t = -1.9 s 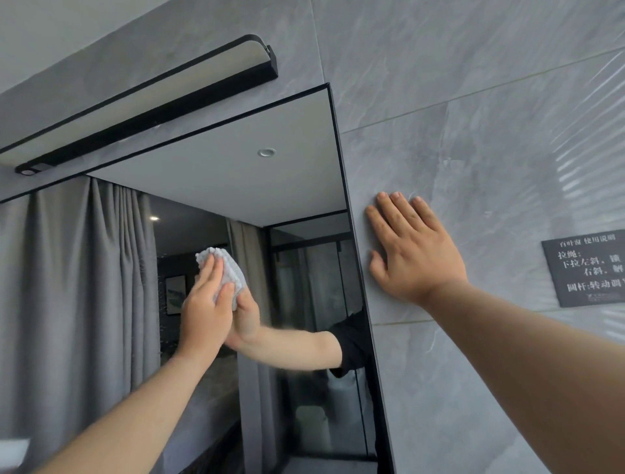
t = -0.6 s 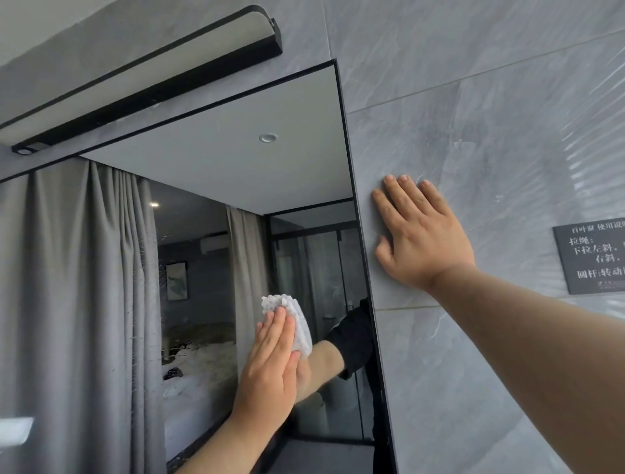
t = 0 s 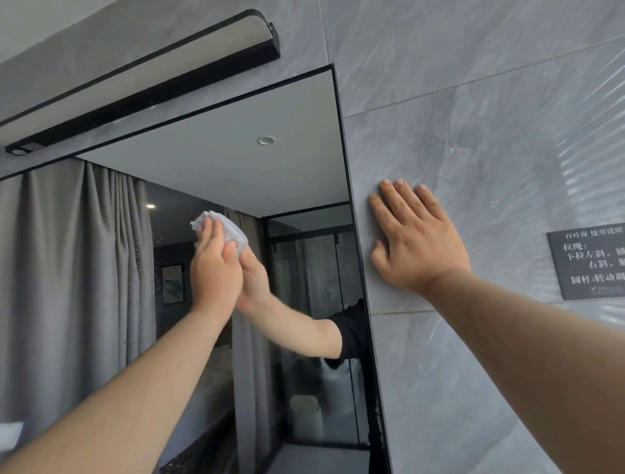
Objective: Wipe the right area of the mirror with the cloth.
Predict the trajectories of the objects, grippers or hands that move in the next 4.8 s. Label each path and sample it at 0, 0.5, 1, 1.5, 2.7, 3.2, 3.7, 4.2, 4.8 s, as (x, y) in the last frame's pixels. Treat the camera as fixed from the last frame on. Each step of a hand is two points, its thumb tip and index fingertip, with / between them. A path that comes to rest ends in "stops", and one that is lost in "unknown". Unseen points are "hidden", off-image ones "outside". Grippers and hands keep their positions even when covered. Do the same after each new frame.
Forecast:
white cloth: (222, 231) (349, 300) (331, 109) (326, 80) (310, 270) (213, 213) (164, 248) (192, 306) (143, 297)
left hand: (225, 242)/(214, 216) (344, 332)/(357, 296) (330, 125)/(330, 92) (318, 89)/(319, 58) (304, 297)/(312, 268) (212, 226)/(209, 201) (167, 256)/(164, 248) (192, 323)/(186, 297) (140, 301)/(137, 299)

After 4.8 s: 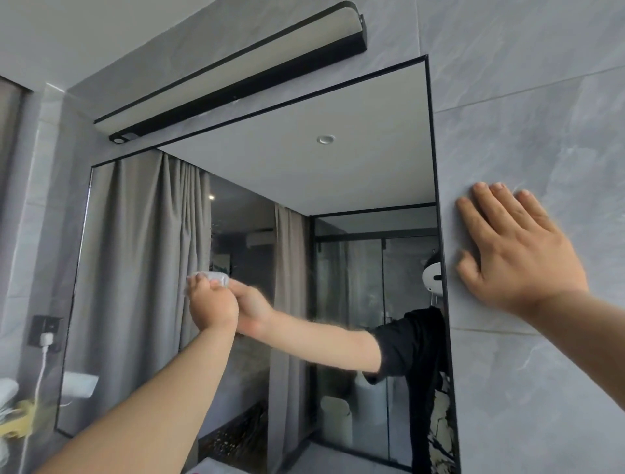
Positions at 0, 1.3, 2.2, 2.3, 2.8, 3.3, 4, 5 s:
white cloth: (211, 281) (285, 208) (237, 344) (245, 312) (398, 358) (283, 256) (401, 361) (422, 172)
left hand: (209, 284)/(206, 281) (281, 218)/(276, 194) (239, 349)/(221, 325) (247, 318)/(230, 295) (400, 397)/(410, 360) (287, 266)/(278, 245) (395, 397)/(411, 361) (429, 188)/(430, 154)
right hand: (464, 249)/(470, 200) (467, 251)/(472, 202) (467, 291)/(476, 238) (466, 292)/(476, 238) (467, 291)/(476, 239) (466, 292)/(477, 239) (467, 294)/(474, 242) (468, 251)/(476, 240)

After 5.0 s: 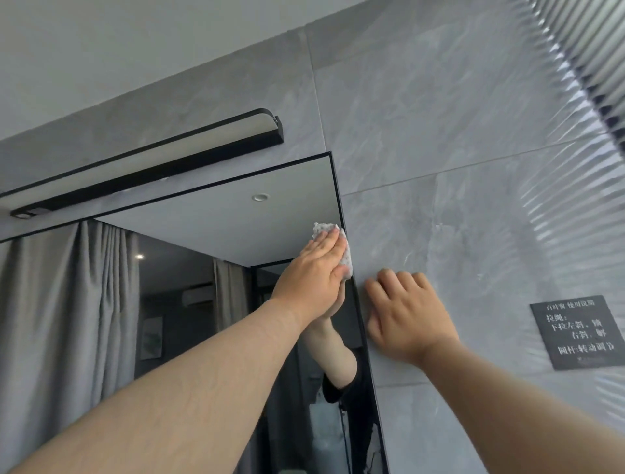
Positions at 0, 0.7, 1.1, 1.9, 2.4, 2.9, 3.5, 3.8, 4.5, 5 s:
white cloth: (336, 244) (314, 174) (262, 185) (248, 186) (284, 185) (328, 269) (328, 250) (331, 246) (349, 339) (363, 421)
left hand: (342, 259)/(341, 228) (318, 180)/(310, 155) (264, 189)/(255, 168) (249, 193)/(242, 172) (281, 196)/(281, 169) (327, 297)/(335, 264) (327, 267)/(333, 234) (334, 266)/(334, 233) (353, 371)/(349, 325) (371, 450)/(370, 409)
right hand: (379, 310)/(384, 299) (379, 312)/(384, 299) (376, 312)/(377, 284) (374, 309)/(370, 268) (374, 309)/(371, 268) (371, 306)/(370, 266) (372, 305)/(370, 267) (377, 300)/(371, 265) (376, 304)/(374, 267) (396, 374)/(397, 327)

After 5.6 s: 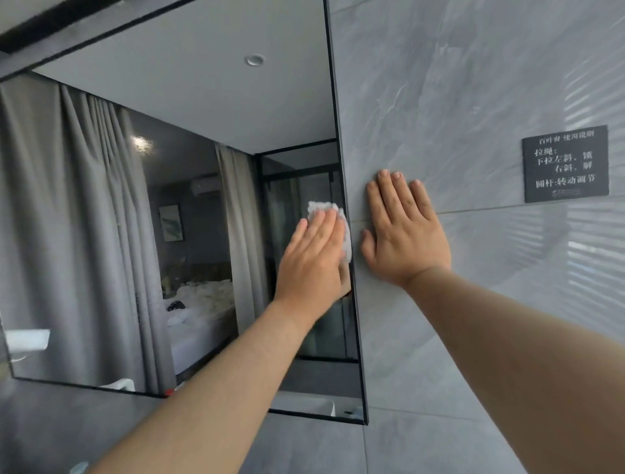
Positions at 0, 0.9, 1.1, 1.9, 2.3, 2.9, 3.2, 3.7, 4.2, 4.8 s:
white cloth: (332, 227) (341, 371) (313, 286) (219, 337) (211, 333) (162, 359) (155, 341) (143, 350) (138, 313) (146, 315)
left hand: (334, 251)/(335, 218) (329, 400)/(343, 358) (308, 321)/(314, 288) (224, 346)/(209, 325) (214, 343)/(200, 324) (161, 362)/(169, 359) (156, 352)/(151, 339) (144, 357)/(144, 356) (149, 320)/(149, 311) (144, 320)/(132, 310)
right hand: (369, 227)/(379, 181) (371, 228)/(380, 179) (370, 228)/(380, 180) (349, 244)/(343, 201) (353, 228)/(356, 186) (349, 228)/(351, 185) stops

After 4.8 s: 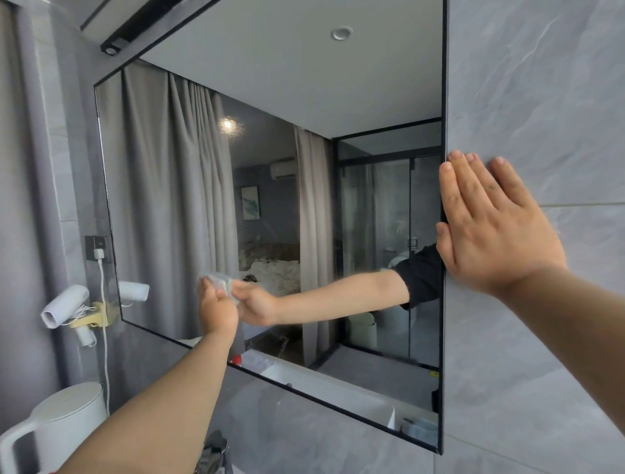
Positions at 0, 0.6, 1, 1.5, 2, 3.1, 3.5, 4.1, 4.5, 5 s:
white cloth: (220, 285) (249, 263) (221, 347) (290, 262) (209, 300) (289, 70) (194, 167) (313, 49) (274, 47) (220, 92)
left hand: (218, 290)/(208, 279) (252, 271)/(235, 249) (228, 346)/(227, 347) (297, 282)/(286, 253) (210, 299)/(211, 300) (286, 80)/(281, 50) (189, 161)/(199, 172) (309, 62)/(301, 26) (273, 55)/(262, 25) (222, 93)/(209, 78)
right hand: (444, 215)/(453, 158) (443, 215)/(453, 159) (442, 214)/(453, 158) (443, 215)/(453, 159) (445, 216)/(455, 160) (445, 214)/(458, 163) (445, 214)/(456, 163) (446, 215)/(458, 164) (440, 112)/(464, 64) (434, 36)/outside

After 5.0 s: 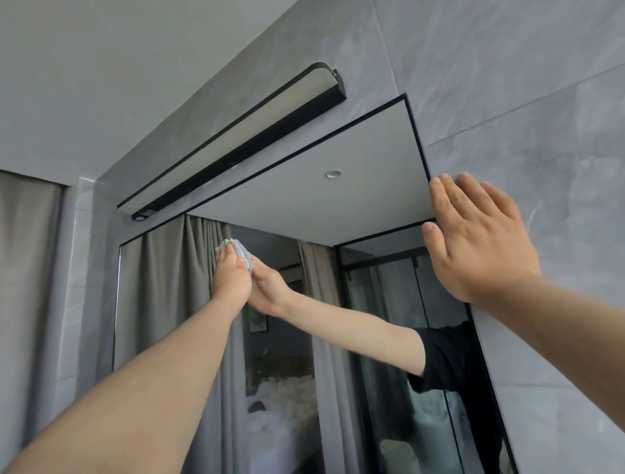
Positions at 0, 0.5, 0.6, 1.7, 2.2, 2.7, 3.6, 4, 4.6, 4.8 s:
white cloth: (235, 252) (221, 221) (225, 210) (390, 132) (267, 181) (215, 246) (403, 141) (291, 192) (224, 251) (223, 252)
left hand: (237, 255)/(225, 241) (218, 209)/(216, 209) (222, 196)/(219, 197) (382, 147)/(392, 113) (268, 185)/(263, 165) (215, 248)/(206, 232) (400, 158)/(402, 120) (288, 201)/(283, 176) (225, 254)/(217, 240) (224, 259)/(216, 237)
right hand: (431, 222)/(442, 184) (427, 228)/(442, 189) (424, 228)/(443, 188) (436, 233)/(441, 191) (438, 238)/(442, 190) (437, 237)/(442, 190) (449, 236)/(441, 196) (447, 234)/(441, 195) stops

